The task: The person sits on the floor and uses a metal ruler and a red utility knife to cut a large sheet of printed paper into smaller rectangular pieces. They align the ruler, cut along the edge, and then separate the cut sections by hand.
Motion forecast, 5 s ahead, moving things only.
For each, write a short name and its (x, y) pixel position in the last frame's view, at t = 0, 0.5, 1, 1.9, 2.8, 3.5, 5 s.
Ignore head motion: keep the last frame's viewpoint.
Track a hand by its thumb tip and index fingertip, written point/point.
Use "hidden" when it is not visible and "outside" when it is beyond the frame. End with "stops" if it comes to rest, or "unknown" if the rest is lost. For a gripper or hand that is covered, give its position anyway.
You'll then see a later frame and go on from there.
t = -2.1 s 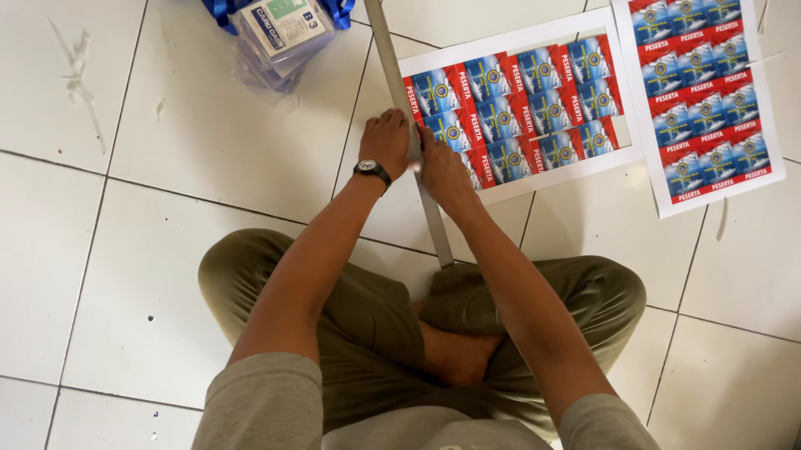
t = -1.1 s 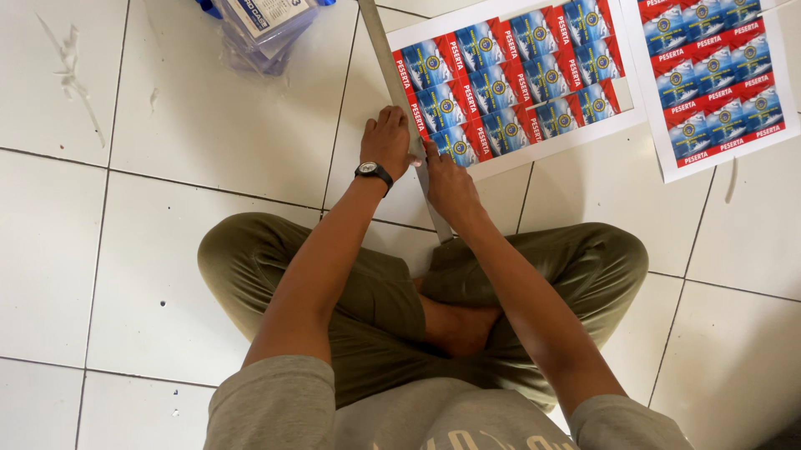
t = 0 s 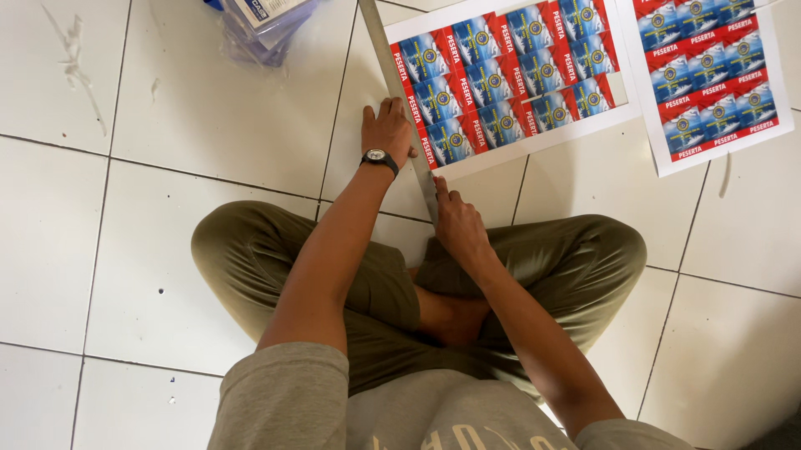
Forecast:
red utility knife: (437, 183) (438, 185) (447, 190) (490, 201) stops
stack of cut red and blue cards: hidden hidden hidden hidden (518, 118) (474, 126) (424, 93)
left hand: (416, 155)/(401, 119) (417, 156)/(402, 126) (415, 159)/(402, 116) (440, 162)/(438, 113) (443, 162)/(438, 117) (438, 157)/(443, 117) (417, 116)/(408, 90)
right hand: (450, 213)/(441, 180) (450, 214)/(444, 182) (454, 208)/(453, 186) (565, 110)/(616, 84) (521, 125)/(551, 95) (467, 139)/(507, 108) (478, 152)/(503, 113)

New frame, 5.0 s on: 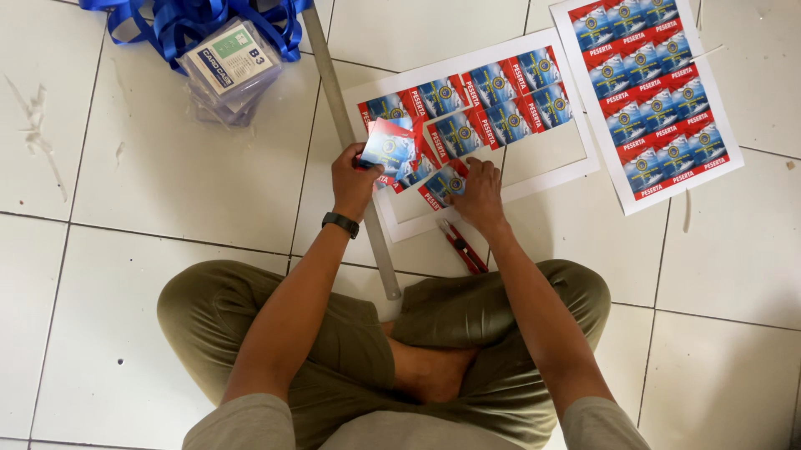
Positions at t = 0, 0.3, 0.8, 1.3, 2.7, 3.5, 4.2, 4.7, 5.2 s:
stack of cut red and blue cards: (389, 148) (386, 148) (418, 175) (413, 175) (395, 176) (403, 156) (402, 155) (396, 156) (392, 157)
left hand: (384, 169)/(374, 145) (380, 168)/(371, 143) (414, 187)/(406, 155) (405, 182)/(403, 147) (388, 153)/(395, 123) (401, 161)/(402, 150) stops
right hand: (447, 201)/(468, 162) (452, 188)/(458, 172) (434, 177)/(455, 141) (510, 138)/(501, 142) (458, 141)/(451, 154) (484, 140)/(516, 119) (475, 139)/(512, 122) (468, 147)/(512, 125) (451, 139)/(494, 126)

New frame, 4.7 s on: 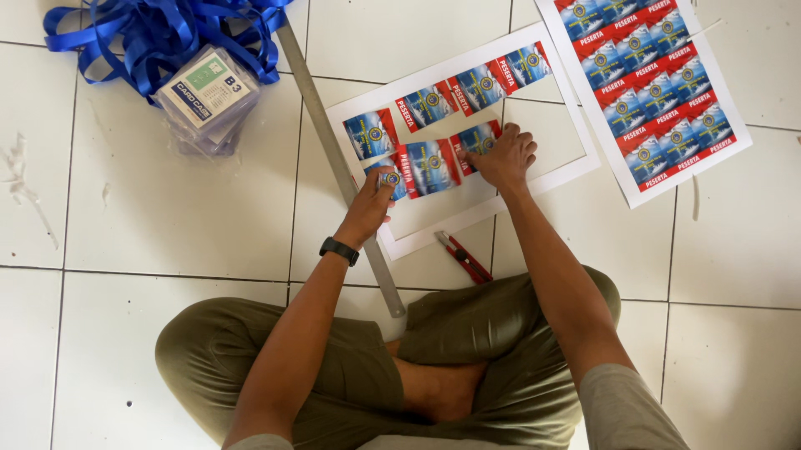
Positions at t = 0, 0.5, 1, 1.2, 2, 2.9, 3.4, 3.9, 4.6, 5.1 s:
stack of cut red and blue cards: (387, 179) (382, 180) (379, 181) (384, 179) (375, 175) (378, 173) (385, 177) (385, 213) (376, 187) (357, 174)
left hand: (393, 184)/(395, 171) (391, 182)/(394, 169) (367, 181)/(364, 170) (363, 182)/(360, 172) (361, 183)/(361, 175) (362, 180)/(362, 174) (358, 179)/(361, 171) (352, 169)/(393, 179) (380, 202)/(359, 138) (374, 176)/(367, 151)
right hand: (462, 158)/(505, 131) (442, 154)/(486, 136) (393, 191)/(430, 163) (377, 195)/(417, 170) (370, 182)/(404, 161) (371, 176)/(402, 159) (390, 176)/(407, 153) (394, 220)/(390, 176) (388, 198)/(419, 180) (465, 125)/(490, 110)

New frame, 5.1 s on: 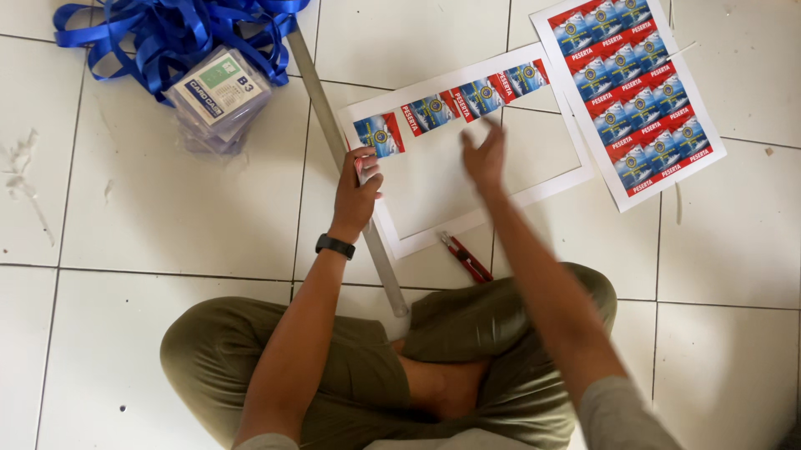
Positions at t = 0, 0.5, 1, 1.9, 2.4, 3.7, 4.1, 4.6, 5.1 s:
stack of cut red and blue cards: (363, 172) (392, 192) (393, 197) (371, 176) (349, 169) (350, 176) (369, 177) (369, 174) (410, 171)
left hand: (380, 175)/(373, 150) (393, 207)/(397, 155) (393, 215)/(401, 163) (374, 151)/(373, 120) (357, 165)/(335, 128) (354, 170)/(335, 141) (346, 149)/(357, 129) (381, 182)/(365, 126) (412, 169)/(382, 135)
right hand: (463, 131)/(486, 116) (470, 125)/(493, 97) (456, 145)/(503, 97) (457, 157)/(456, 157) (390, 162)/(423, 121) (395, 191)/(403, 147) (383, 181)/(389, 171) (385, 192)/(395, 165) (431, 177)/(432, 151)

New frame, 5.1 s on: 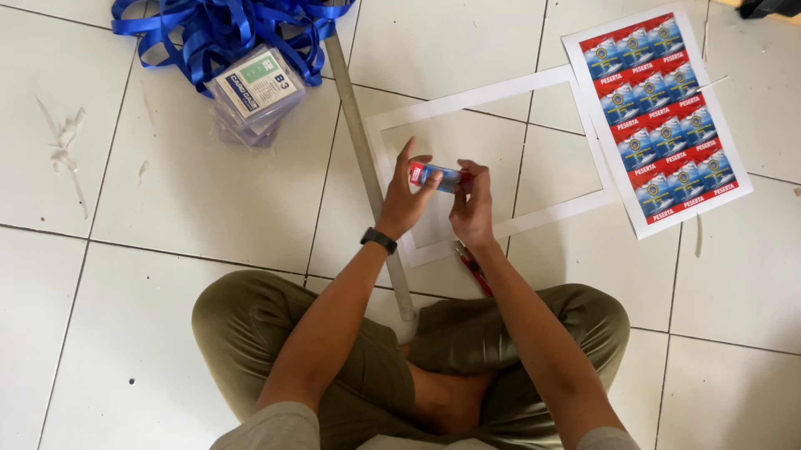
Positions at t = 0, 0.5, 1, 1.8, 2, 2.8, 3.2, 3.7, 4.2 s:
red utility knife: (472, 266) (472, 266) (472, 266) (472, 266) (472, 266) (472, 266) (472, 266) (478, 246) (523, 212)
printed sheet cut to a white paper frame: (489, 165) (489, 165) (489, 165) (489, 165) (489, 165) (509, 153) (503, 157) (510, 142) (280, 133)
stack of cut red and blue cards: (438, 177) (442, 185) (446, 184) (392, 202) (337, 188) (333, 211) stops
left hand: (441, 175)/(414, 140) (437, 177)/(421, 161) (439, 182)/(430, 170) (369, 203)/(372, 188) (321, 197)/(317, 187) (311, 215)/(303, 205) (415, 213)/(399, 187) (407, 189)/(424, 174) (174, 230)/(166, 213)
right hand: (458, 185)/(462, 160) (458, 197)/(486, 163) (463, 192)/(469, 172) (472, 229)/(466, 206) (505, 251)/(495, 227) (509, 220)/(504, 217) (506, 225)/(503, 218) (477, 252)/(484, 234) (522, 205)/(524, 205)

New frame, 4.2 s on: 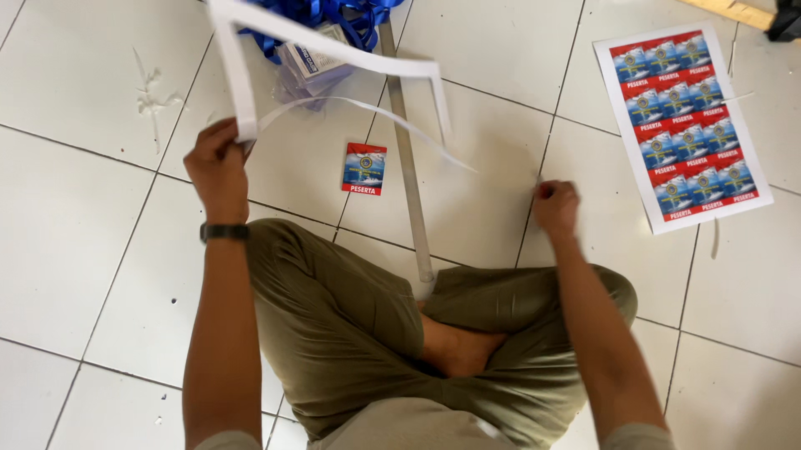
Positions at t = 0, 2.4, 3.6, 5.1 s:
red utility knife: (541, 191) (633, 179) (656, 193) (436, 228)
printed sheet cut to a white paper frame: (338, 81) outside outside outside
uncut sheet of printed badges: (683, 126) (631, 100) (529, 149) (450, 84)
left hand: (245, 143)/(242, 126) outside (436, 196)/(440, 165) (433, 98)/(428, 85)
right hand: (540, 188)/(542, 189) (617, 190)/(631, 195) (625, 217)/(628, 210) (449, 230)/(448, 220)

